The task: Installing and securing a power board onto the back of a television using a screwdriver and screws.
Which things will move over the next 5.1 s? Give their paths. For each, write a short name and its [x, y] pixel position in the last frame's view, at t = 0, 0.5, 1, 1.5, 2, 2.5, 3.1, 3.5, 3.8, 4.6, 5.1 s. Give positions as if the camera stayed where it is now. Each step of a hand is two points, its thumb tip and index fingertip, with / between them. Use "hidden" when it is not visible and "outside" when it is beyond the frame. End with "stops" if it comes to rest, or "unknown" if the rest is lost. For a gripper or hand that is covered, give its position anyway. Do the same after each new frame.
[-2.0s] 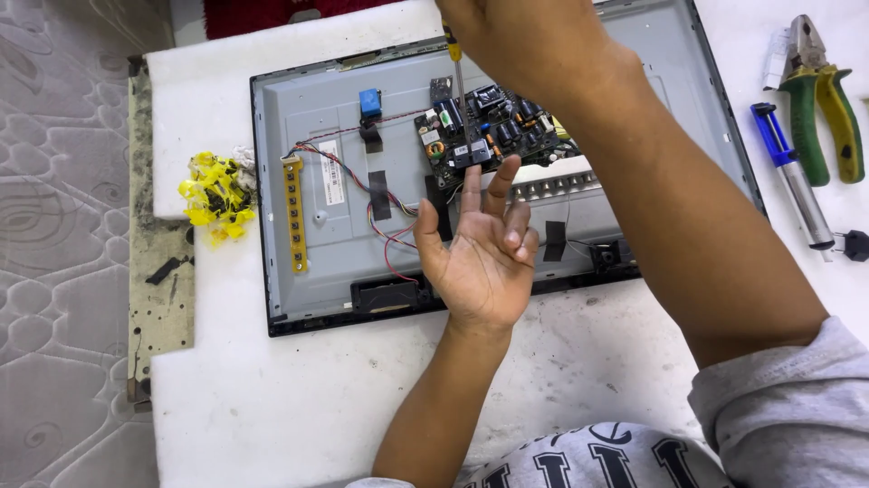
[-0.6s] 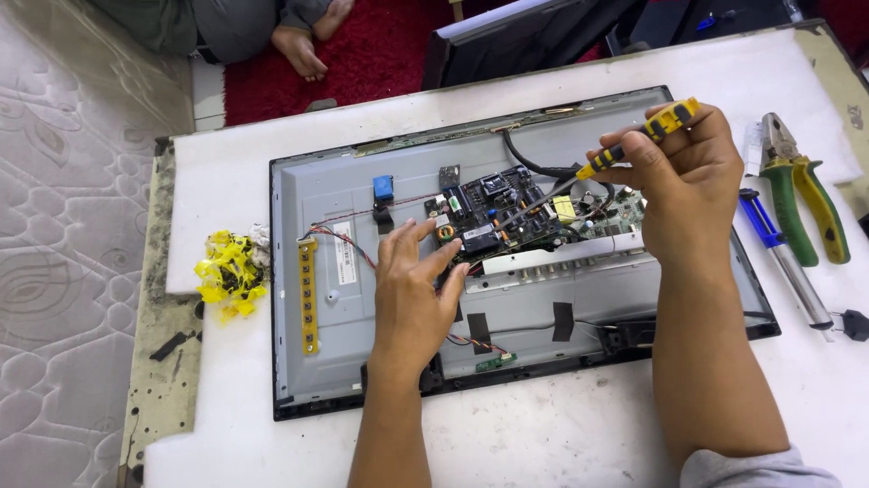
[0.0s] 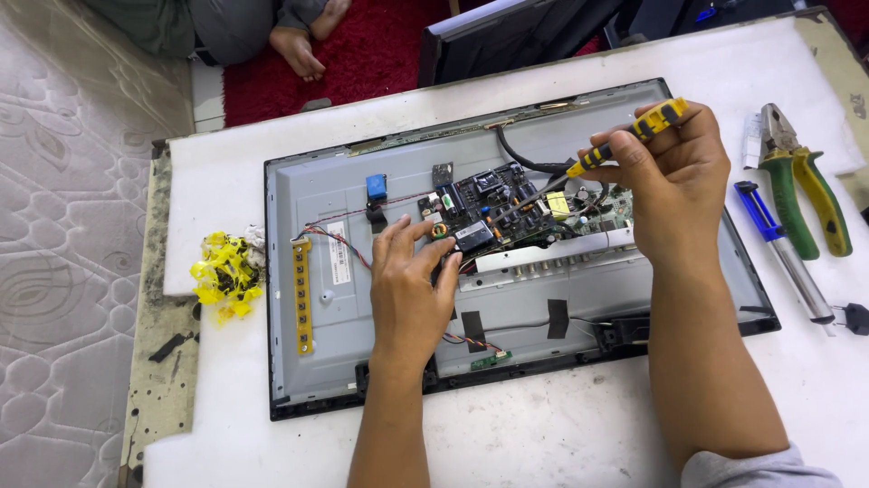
black power circuit board: [483, 210] [485, 213] [489, 210] [494, 226] [457, 227] [444, 241] [451, 241] [448, 239] [453, 239] stops
yellow and black screwdriver: [581, 167] [615, 137] [603, 146] [614, 150] [626, 150] [622, 148] [538, 219] [531, 222] [538, 221] [535, 225] [542, 223]
left hand: [455, 255]/[451, 238] [472, 265]/[413, 205] [461, 250]/[378, 198] [460, 265]/[422, 226] [393, 247]/[374, 203] [384, 255]/[375, 220] [397, 263]/[382, 219] [398, 265]/[384, 221] [403, 269]/[387, 222] [404, 269]/[388, 221] [409, 272]/[392, 223]
right hand: [614, 136]/[642, 122] [659, 112]/[689, 105] [642, 120]/[650, 112] [661, 122]/[667, 116] [684, 114]/[685, 106] [674, 110]/[675, 105] [535, 225]/[511, 191] [545, 234]/[511, 206] [534, 234]/[519, 210] [542, 239]/[521, 209] [526, 230]/[522, 209]

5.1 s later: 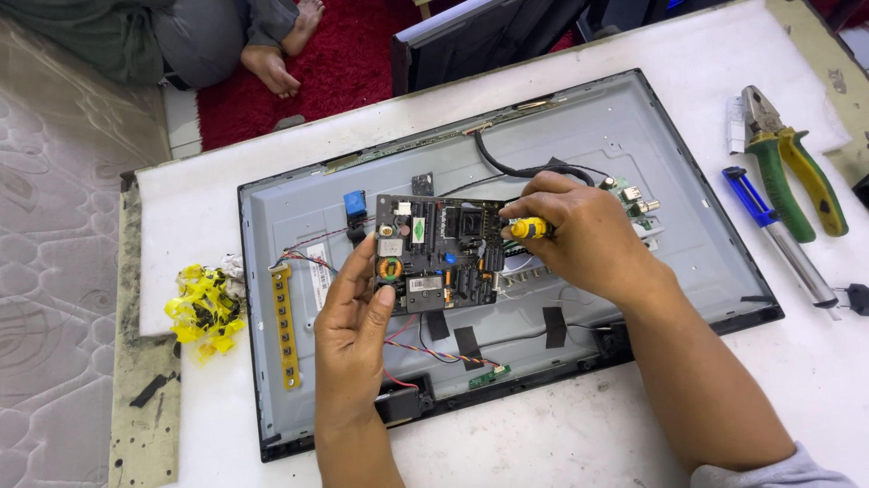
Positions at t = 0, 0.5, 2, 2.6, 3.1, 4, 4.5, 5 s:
black power circuit board: [439, 252] [438, 252] [425, 251] [423, 249] [419, 250] [426, 248] [437, 243] [436, 243]
yellow and black screwdriver: [527, 228] [523, 233] [571, 258] [539, 263] [535, 236] [566, 237] [633, 179] [594, 183]
right hand: [511, 236]/[505, 214] [529, 242]/[496, 213] [645, 276]/[592, 252] [575, 269]/[552, 258] [537, 210]/[539, 226] [568, 215]/[572, 235] [653, 127]/[693, 105] [612, 134]/[616, 121]

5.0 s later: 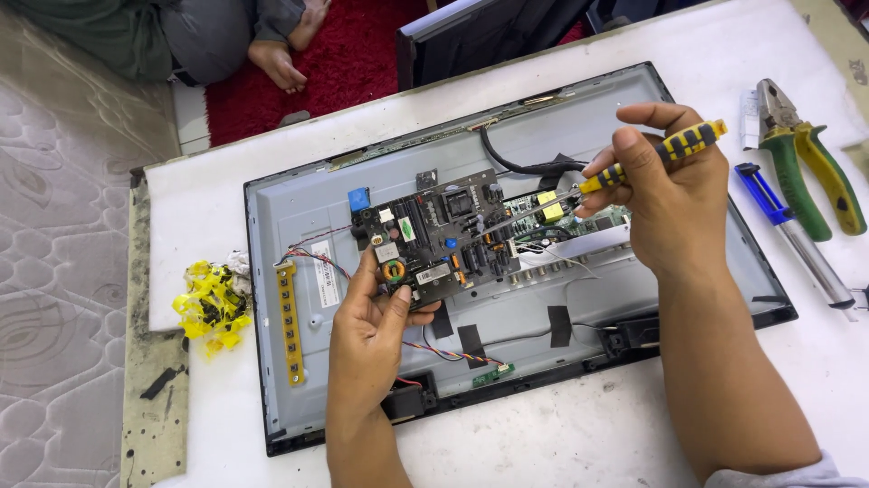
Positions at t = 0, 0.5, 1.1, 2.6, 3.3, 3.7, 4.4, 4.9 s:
black power circuit board: [440, 241] [454, 250] [407, 239] [475, 234] [483, 232] [482, 251] [476, 260] [470, 263]
yellow and black screwdriver: [600, 180] [637, 151] [591, 176] [543, 231] [568, 222] [563, 222] [552, 225] [645, 212]
left hand: [406, 291]/[373, 240] [415, 295]/[383, 245] [370, 285]/[356, 248] [458, 308]/[425, 250] [446, 301]/[424, 252] [425, 290]/[407, 252] [422, 290]/[396, 249] [444, 304]/[378, 236]
right hand: [619, 130]/[623, 117] [683, 112]/[684, 112] [588, 179]/[594, 171] [529, 239]/[526, 218] [537, 224]/[545, 160] [533, 224]/[538, 182] [523, 231]/[531, 190] [597, 206]/[598, 168]

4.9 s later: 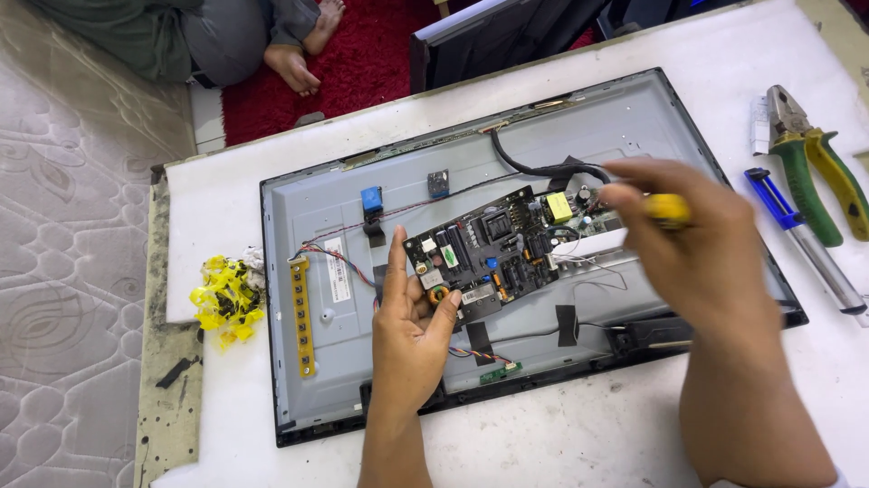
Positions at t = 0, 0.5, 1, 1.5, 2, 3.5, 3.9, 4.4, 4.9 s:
yellow and black screwdriver: [654, 209] [656, 238] [628, 236] [629, 242] [613, 252] [652, 233] [651, 238] [644, 243] [649, 233]
left hand: [455, 298]/[392, 230] [451, 293]/[393, 241] [458, 296]/[391, 240] [461, 300]/[394, 241] [453, 295]/[400, 238] stops
right hand: [607, 202]/[609, 165] [750, 214]/[675, 211] [691, 211]/[642, 208] [690, 219]/[640, 213] [659, 247]/[620, 227] [716, 190]/[665, 201] [713, 193]/[664, 206] [685, 202]/[661, 187] [705, 187]/[675, 179]

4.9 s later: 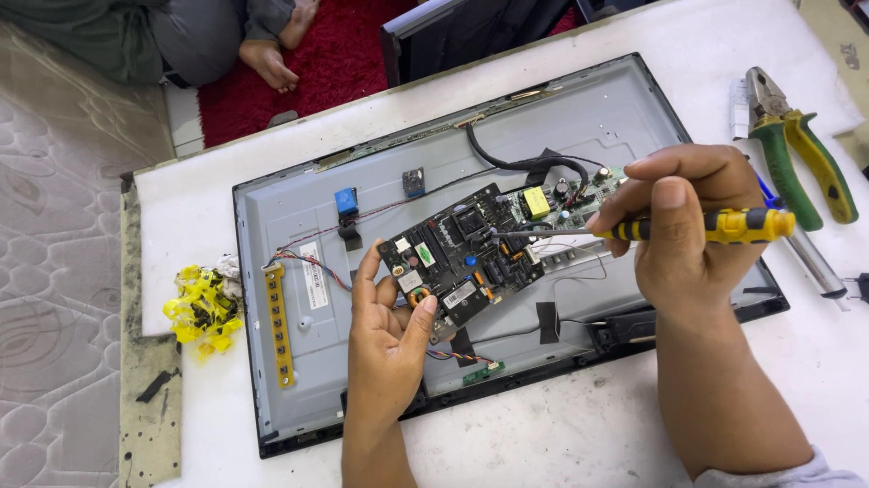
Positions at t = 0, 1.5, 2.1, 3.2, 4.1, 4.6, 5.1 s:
yellow and black screwdriver: [619, 230] [659, 192] [596, 222] [615, 223] [580, 205] stops
right hand: [672, 182]/[645, 173] [732, 131]/[716, 120] [591, 210]/[596, 160] [620, 195]/[608, 201] [573, 220]/[561, 206] [569, 212]/[559, 225] [576, 212]/[571, 227]

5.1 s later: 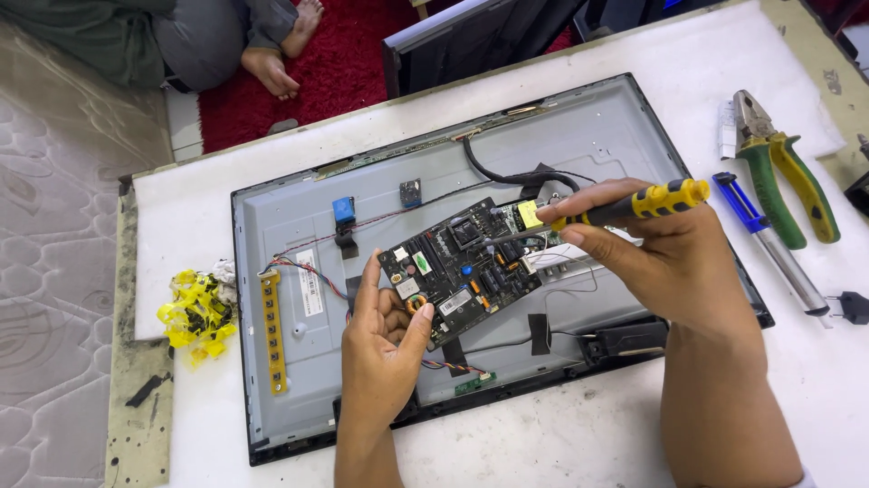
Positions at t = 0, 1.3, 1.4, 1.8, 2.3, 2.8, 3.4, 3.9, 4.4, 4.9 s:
yellow and black screwdriver: [573, 222] [576, 208] [581, 189] [580, 210] [572, 218] [564, 227] [596, 221] [567, 232] [555, 225] [587, 213]
right hand: [568, 232]/[562, 246] [555, 219]/[555, 200] [562, 197]/[570, 180] [572, 206]/[575, 196] [554, 229]/[557, 206] [543, 234]/[543, 221] [595, 209]/[601, 198] [545, 230]/[556, 227] [548, 234]/[536, 193] [575, 208]/[571, 189]

